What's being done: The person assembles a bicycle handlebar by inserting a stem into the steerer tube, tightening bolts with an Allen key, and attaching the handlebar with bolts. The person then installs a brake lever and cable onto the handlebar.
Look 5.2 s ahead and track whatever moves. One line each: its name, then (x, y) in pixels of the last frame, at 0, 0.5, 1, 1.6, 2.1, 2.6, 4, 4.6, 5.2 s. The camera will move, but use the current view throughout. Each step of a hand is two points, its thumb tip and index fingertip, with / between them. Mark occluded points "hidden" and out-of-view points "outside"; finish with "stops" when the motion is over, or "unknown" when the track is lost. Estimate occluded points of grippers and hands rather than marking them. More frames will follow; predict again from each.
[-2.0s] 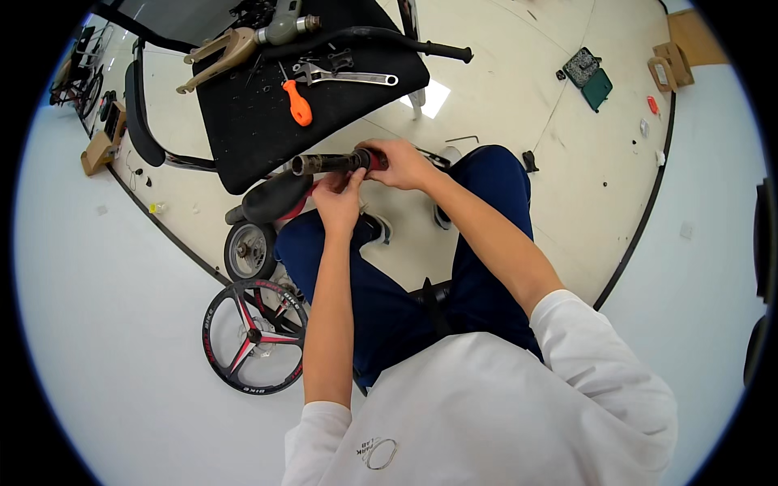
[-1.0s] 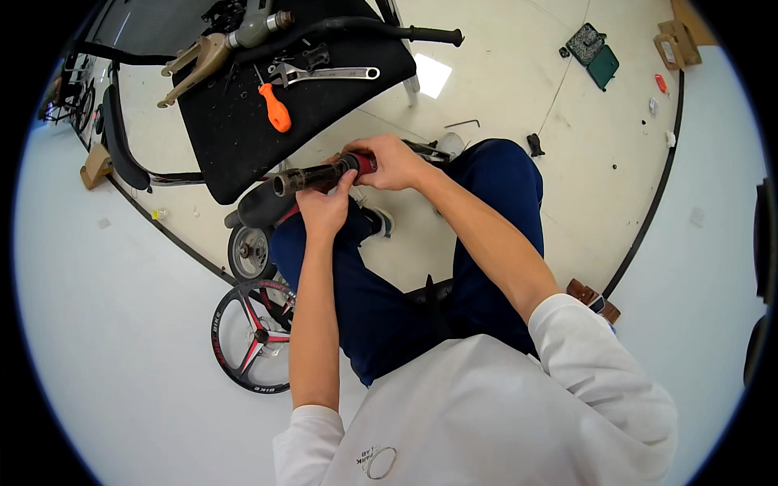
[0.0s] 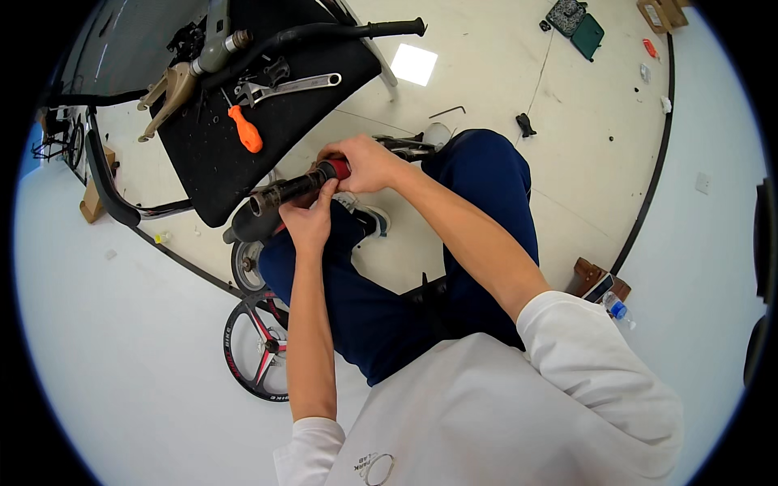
red bicycle frame with black saddle: (287, 214) (297, 189) (305, 185) (308, 181) (279, 214) (290, 208) (298, 202) (281, 217) (265, 227)
black suspension fork with steerer tube: (389, 148) (381, 145) (379, 157) (372, 159) (367, 168) (358, 181) (363, 187) (337, 202) hidden
black handlebar stem: (525, 125) (525, 125) (530, 113) (493, 124) (343, 107) (281, 162) (299, 152) (305, 143) (293, 170)
left hand: (331, 181)/(319, 177) (317, 170)/(309, 170) (304, 202)/(288, 196) (306, 204)/(291, 204) (291, 151)/(299, 147) (320, 150)/(321, 143) (330, 137)/(331, 133) (305, 164)/(284, 153) (249, 167)/(280, 160)
right hand: (336, 187)/(322, 162) (328, 185)/(316, 161) (522, 112)/(529, 112) (490, 113)/(491, 116) (330, 152)/(326, 108) (282, 193)/(274, 164) (304, 180)/(303, 155) (246, 147)/(277, 117) (269, 161)/(288, 163)

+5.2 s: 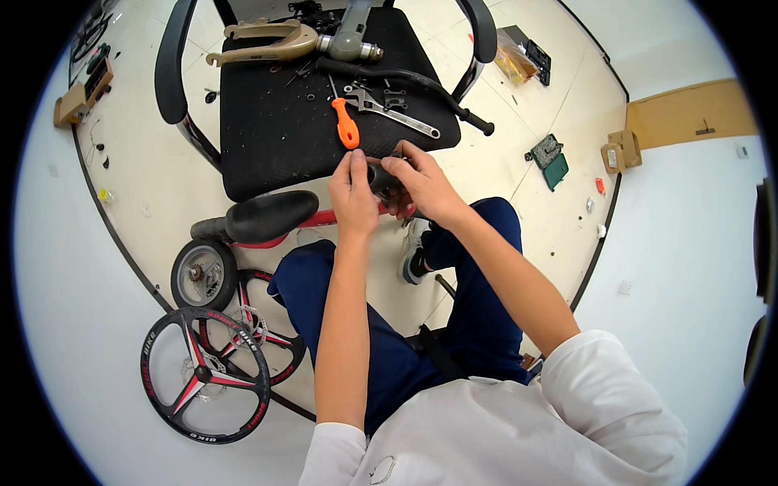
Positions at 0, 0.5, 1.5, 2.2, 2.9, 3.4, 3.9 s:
red bicycle frame with black saddle: (325, 217) (324, 217) (320, 226) (346, 215) (337, 218) (340, 220) (353, 215)
black suspension fork with steerer tube: hidden hidden (424, 219) (403, 215) (402, 223) (401, 222) (403, 216)
black handlebar stem: (382, 180) (372, 179) (381, 187) (370, 180) (366, 195) (364, 190) (376, 167)
left hand: (355, 152)/(377, 165) (328, 158)/(370, 166) (368, 174)/(370, 181) (396, 189)/(361, 188) (385, 213)/(357, 191) (378, 198)/(361, 186) (399, 173)/(371, 177)
right hand: (386, 157)/(392, 170) (380, 159)/(388, 172) (418, 203)/(421, 180) (398, 237)/(406, 232) (390, 244)/(400, 244) (390, 242)/(399, 241) (395, 239)/(403, 236)

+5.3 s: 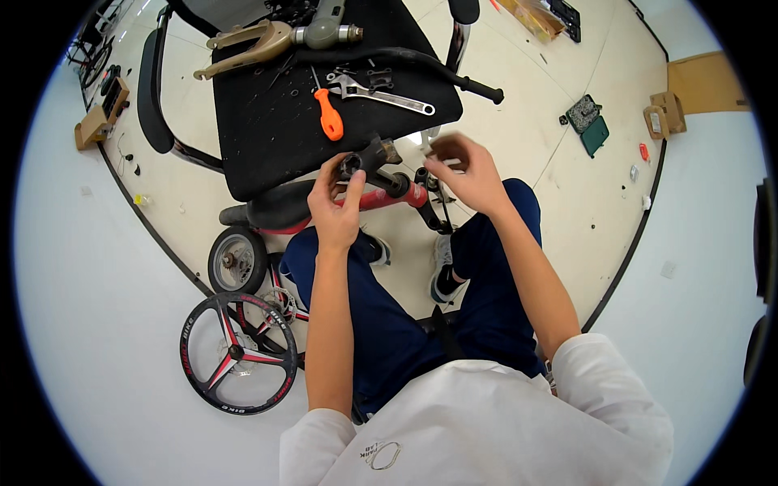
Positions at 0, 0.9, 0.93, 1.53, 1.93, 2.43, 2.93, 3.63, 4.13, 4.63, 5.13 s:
red bicycle frame with black saddle: (362, 202) (343, 203) (343, 204) (347, 201) (347, 204) (351, 203) (351, 204) (331, 204) stops
black suspension fork with steerer tube: (432, 207) hidden hidden hidden hidden hidden hidden (420, 204) (413, 192) (415, 182) (414, 181)
black handlebar stem: (368, 158) (377, 155) (377, 155) (380, 152) (379, 151) (382, 153) (380, 151) (378, 180) (384, 191) (397, 202) (391, 202)
left hand: (360, 174)/(350, 156) (405, 147)/(401, 149) (404, 147)/(401, 149) (408, 141)/(393, 149) (409, 147)/(404, 150) (412, 146)/(392, 150) (411, 148)/(398, 146) (389, 164)/(382, 168) (387, 164)/(395, 189) (398, 171)/(408, 194) (392, 169)/(404, 192)
right hand: (426, 162)/(433, 150) (359, 171)/(389, 148) (359, 170)/(390, 148) (358, 161)/(391, 150) (370, 176)/(389, 143) (362, 163)/(393, 149) (365, 172)/(390, 145) (372, 118)/(381, 108) (320, 23)/(320, 16) (315, 25)/(315, 16) (368, 79)/(367, 72)

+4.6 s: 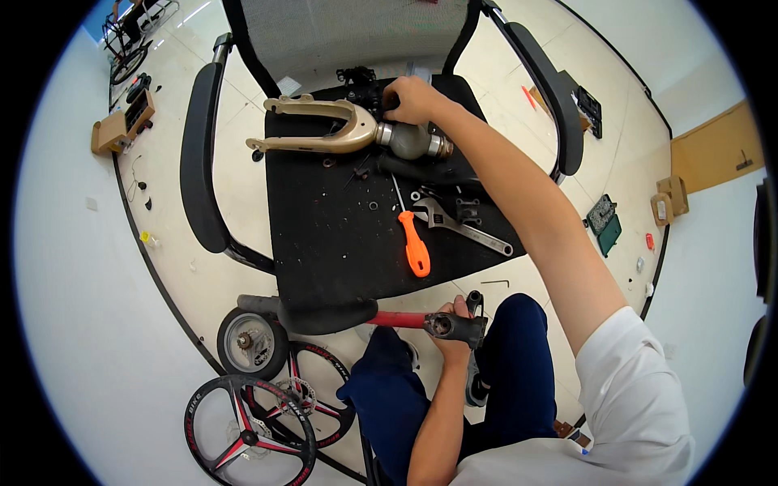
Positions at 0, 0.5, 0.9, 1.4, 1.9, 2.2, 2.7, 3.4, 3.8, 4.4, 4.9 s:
black handlebar stem: (456, 328) (451, 328) (443, 327) (441, 317) (464, 308) (472, 303) (478, 298) (476, 316) (478, 314) (481, 311) (483, 309)
black top cap with bolt: hidden hidden hidden (440, 153) (443, 312) (444, 318) (454, 304) (451, 325) (449, 325) (446, 324) (448, 315)
left hand: (460, 298)/(467, 321) (456, 297)/(464, 319) (452, 295)/(457, 319) (455, 289)/(456, 314) (474, 289)/(468, 284) (475, 290)/(471, 287) (479, 292)/(475, 293) (484, 301)/(477, 298) (481, 300)/(475, 300) stops
right hand: (390, 117)/(388, 105) (451, 205)/(449, 194) (466, 226)/(469, 213) (437, 160)/(444, 151) (448, 326)/(434, 299) (451, 329)/(440, 303) (462, 308)/(457, 293) (467, 333)/(461, 325) (465, 334)/(458, 324) (462, 324)/(446, 318) (471, 318)/(468, 301)

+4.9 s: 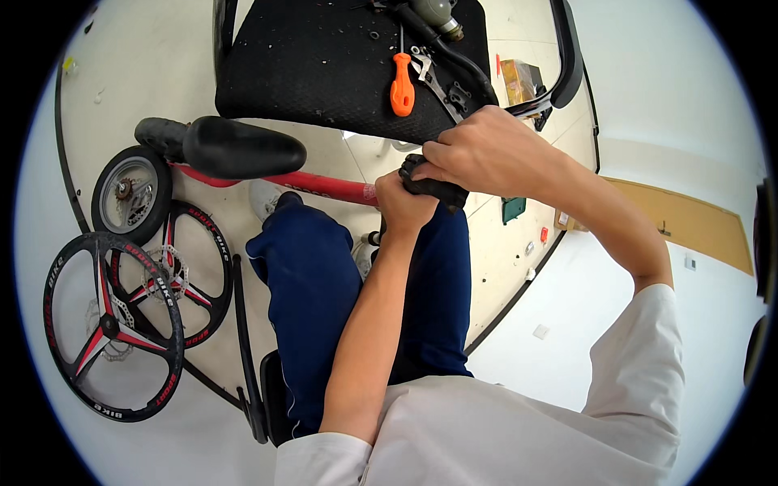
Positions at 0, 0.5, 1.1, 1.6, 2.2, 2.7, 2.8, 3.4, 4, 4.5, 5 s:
black handlebar stem: (435, 185) (438, 181) (446, 176) (447, 176) (444, 175) (442, 174) (441, 174) (444, 176) (443, 176) (431, 178) (412, 182)
left hand: (442, 169)/(430, 177) (439, 171)/(430, 176) (442, 172)/(431, 179) (442, 172)/(432, 177) (441, 170)/(431, 177) (442, 169)/(432, 173) (442, 170)/(432, 174) (440, 168)/(429, 177) (442, 167)/(430, 173) (435, 171)/(428, 174) (422, 159)/(415, 177)
right hand: (445, 175)/(447, 155) (445, 163)/(445, 149) (446, 169)/(444, 154) (447, 164)/(450, 149) (441, 171)/(445, 155) (440, 166)/(441, 149) (444, 167)/(447, 151) (454, 158)/(438, 151) (448, 161)/(443, 150) (441, 142)/(446, 129) (471, 80)/(476, 67)

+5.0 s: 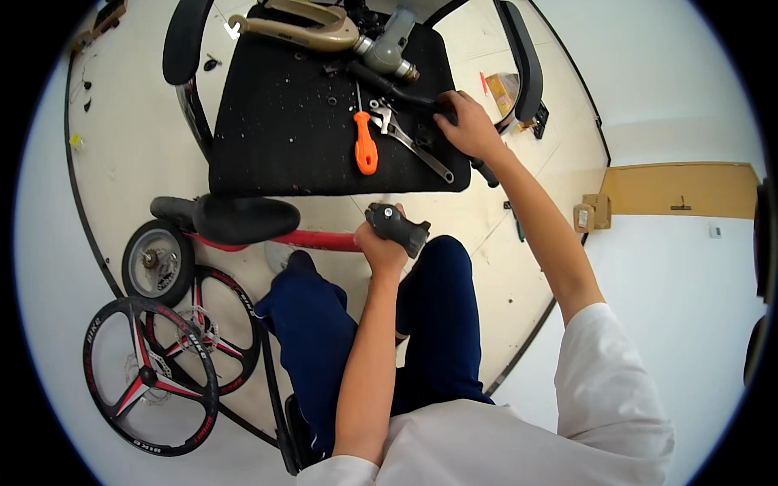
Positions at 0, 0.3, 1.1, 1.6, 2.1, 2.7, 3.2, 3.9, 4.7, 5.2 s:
red bicycle frame with black saddle: (319, 241) (315, 240) (315, 240) (313, 236) (313, 234) (312, 235) (319, 238) (334, 231) (363, 221) (320, 232)
black suspension fork with steerer tube: hidden hidden hidden hidden hidden (402, 241) (383, 282) (412, 248) (392, 251) (406, 247)
black handlebar stem: (397, 228) (389, 231) (404, 226) (398, 235) (393, 234) (374, 246) (423, 223) (340, 225) (356, 226) (373, 222)
black top cap with bolt: (388, 214) (376, 218) (395, 212) (387, 222) (383, 221) (359, 232) (418, 208) (323, 207) (344, 205) (356, 205)
orange-handled screwdriver: (365, 143) (360, 144) (388, 151) (396, 147) stops
large L-shaped Allen key: hidden hidden hidden hidden hidden (420, 232) (420, 232) (420, 232) (419, 233) (520, 202)
small black Allen key: hidden hidden hidden hidden (321, 34) (332, 124) hidden hidden hidden hidden
left hand: (403, 205)/(399, 223) (397, 205)/(390, 226) (404, 204)/(405, 219) (400, 210)/(399, 227) (398, 207)/(396, 228) (381, 216)/(378, 238) (414, 218)/(410, 219) (379, 203)/(367, 218) (350, 196)/(352, 225) (392, 204)/(386, 219)
right hand: (438, 115)/(440, 101) (356, 144)/(377, 135) (403, 163)/(398, 141) (352, 75)/(344, 69) (331, 59)/(331, 48) (386, 103)/(399, 95) (391, 103)/(397, 89) (524, 244)/(516, 248) (405, 243)/(405, 242) (516, 212)/(515, 208)

